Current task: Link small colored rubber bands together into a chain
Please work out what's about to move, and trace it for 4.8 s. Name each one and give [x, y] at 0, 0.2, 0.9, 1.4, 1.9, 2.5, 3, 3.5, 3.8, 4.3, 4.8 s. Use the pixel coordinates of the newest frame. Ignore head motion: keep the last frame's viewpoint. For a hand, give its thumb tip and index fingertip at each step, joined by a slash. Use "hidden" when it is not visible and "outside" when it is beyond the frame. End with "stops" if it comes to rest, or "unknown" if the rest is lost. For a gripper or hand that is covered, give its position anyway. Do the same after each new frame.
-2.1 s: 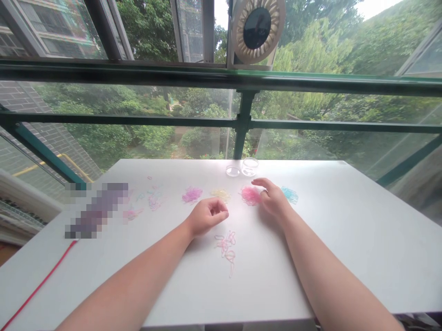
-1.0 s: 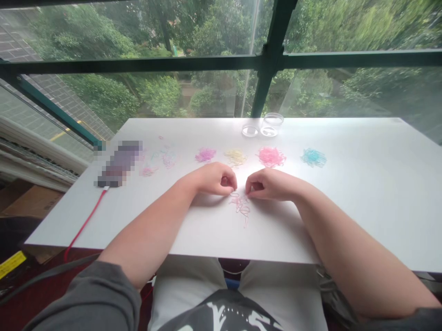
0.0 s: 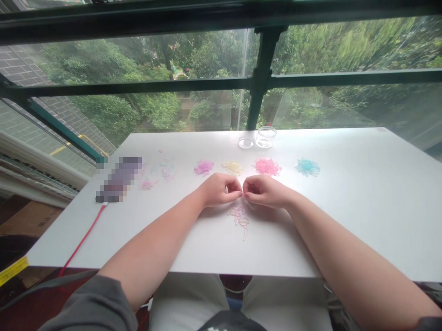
small pink rubber band: [242, 194] [241, 191] [241, 186] [241, 190] [240, 186] [240, 186] [239, 187] [241, 188] [241, 186] [241, 184] [236, 183]
left hand: [240, 195]/[240, 195] [238, 192]/[237, 192] [238, 189]/[234, 189] [240, 193]/[237, 193] [239, 189]/[235, 189] [239, 190]/[236, 190] [239, 189]/[235, 188] [241, 193]/[237, 192] [242, 194]/[238, 194] [240, 186]/[237, 186] [233, 177]/[232, 178]
right hand: [250, 198]/[249, 197] [250, 196]/[249, 195] [249, 190]/[253, 191] [246, 190]/[248, 191] [244, 185]/[248, 188] [244, 187]/[245, 189] [243, 188]/[246, 188] [244, 185]/[248, 186] [246, 181]/[249, 182] [245, 185]/[247, 186] [243, 192]/[244, 194]

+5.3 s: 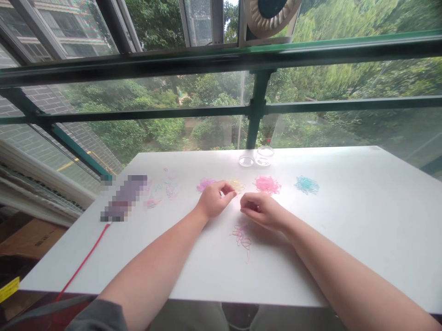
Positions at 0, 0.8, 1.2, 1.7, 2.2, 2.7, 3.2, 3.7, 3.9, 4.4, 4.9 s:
small pink rubber band: [238, 201] [243, 199] [249, 195] [249, 195] [248, 193] [249, 195] [250, 193] [253, 183] [254, 183] [271, 180] [268, 182]
left hand: [236, 194]/[234, 195] [238, 199]/[237, 200] [242, 205]/[240, 206] [242, 203]/[241, 204] [241, 200]/[240, 201] [242, 202]/[241, 204] [241, 200]/[240, 201] [225, 180]/[223, 182] [231, 187]/[230, 189] [233, 191]/[233, 192] [234, 192]/[233, 192]
right hand: [246, 210]/[248, 212] [249, 201]/[251, 202] [257, 188]/[259, 191] [258, 188]/[260, 190] [258, 189]/[260, 191] [258, 189]/[261, 191] [260, 189]/[262, 191] [264, 186]/[265, 189] [263, 186]/[265, 189] [276, 180]/[274, 181] [275, 181]/[268, 181]

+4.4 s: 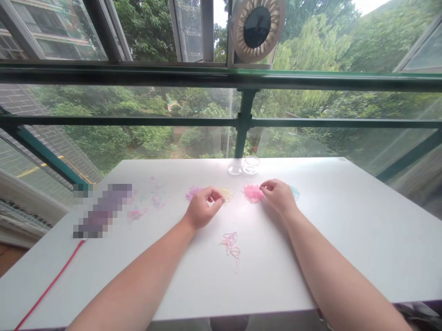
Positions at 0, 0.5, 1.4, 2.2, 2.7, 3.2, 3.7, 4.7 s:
small purple rubber band: hidden hidden hidden [233, 233] [234, 225] [234, 226] [233, 215] [231, 215]
left hand: [223, 200]/[222, 201] [223, 200]/[222, 201] [225, 202]/[222, 202] [226, 204]/[225, 212] [230, 227]/[233, 226] [231, 236]/[231, 229] [228, 217]/[227, 219] [228, 216]/[225, 218]
right hand: [262, 188]/[260, 189] [261, 189]/[255, 189] [268, 180]/[263, 177] [242, 231]/[241, 234] [239, 224]/[239, 225] [239, 222]/[241, 222] [237, 214]/[240, 217] [233, 214]/[236, 216]

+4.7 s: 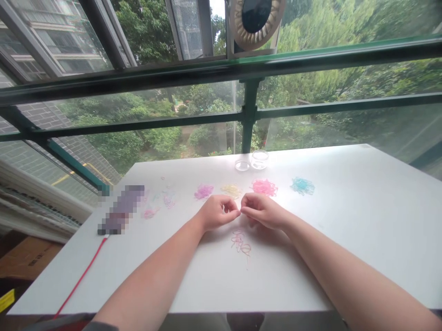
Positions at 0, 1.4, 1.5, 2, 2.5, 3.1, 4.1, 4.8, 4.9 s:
left hand: [238, 213]/[235, 215] [240, 212]/[236, 215] [239, 214]/[237, 215] [239, 214]/[237, 216] [238, 215]/[237, 217] [230, 203]/[229, 205] [236, 207]/[234, 208] stops

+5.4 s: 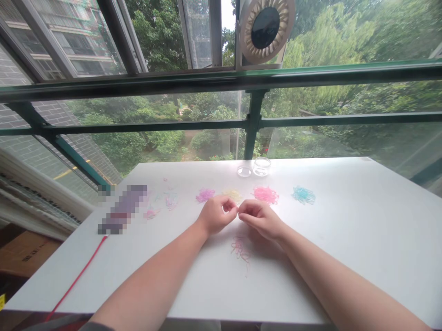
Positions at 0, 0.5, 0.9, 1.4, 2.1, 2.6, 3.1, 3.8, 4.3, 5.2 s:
small purple rubber band: [238, 213] [240, 211] [247, 215] [246, 217] [239, 214] [243, 209] [247, 211] [248, 204] [244, 207] [209, 196]
left hand: [236, 210]/[235, 212] [238, 212]/[235, 214] [243, 226]/[243, 228] [244, 227]/[244, 228] [237, 212]/[232, 217] [238, 208]/[239, 216] [242, 217]/[239, 221] [241, 211]/[239, 204] [240, 209]/[241, 209] [206, 197]/[210, 195]
right hand: [239, 217]/[244, 219] [241, 211]/[243, 212] [248, 204]/[249, 205] [246, 208]/[247, 211] [244, 218]/[246, 221] [247, 209]/[248, 212] [251, 204]/[252, 206] [252, 202]/[252, 204] [249, 207]/[249, 210] [247, 214]/[248, 216]

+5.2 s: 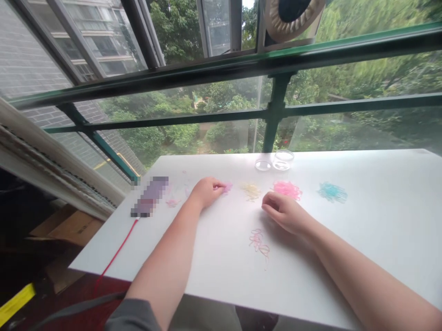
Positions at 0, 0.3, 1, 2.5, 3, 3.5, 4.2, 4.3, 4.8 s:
left hand: [223, 189]/[227, 188] [218, 188]/[224, 186] [216, 186]/[218, 183] [257, 217]/[258, 216] [253, 212]/[253, 215] [255, 214]/[254, 216] [256, 214]/[256, 217] [256, 214]/[256, 216] [259, 222]/[259, 225]
right hand: [266, 207]/[266, 210] [266, 208]/[266, 211] [266, 209]/[265, 212] [265, 216]/[266, 219] [269, 209]/[263, 213] [265, 216]/[264, 217] [264, 214]/[263, 213] [264, 213]/[265, 214] [266, 211]/[268, 212]

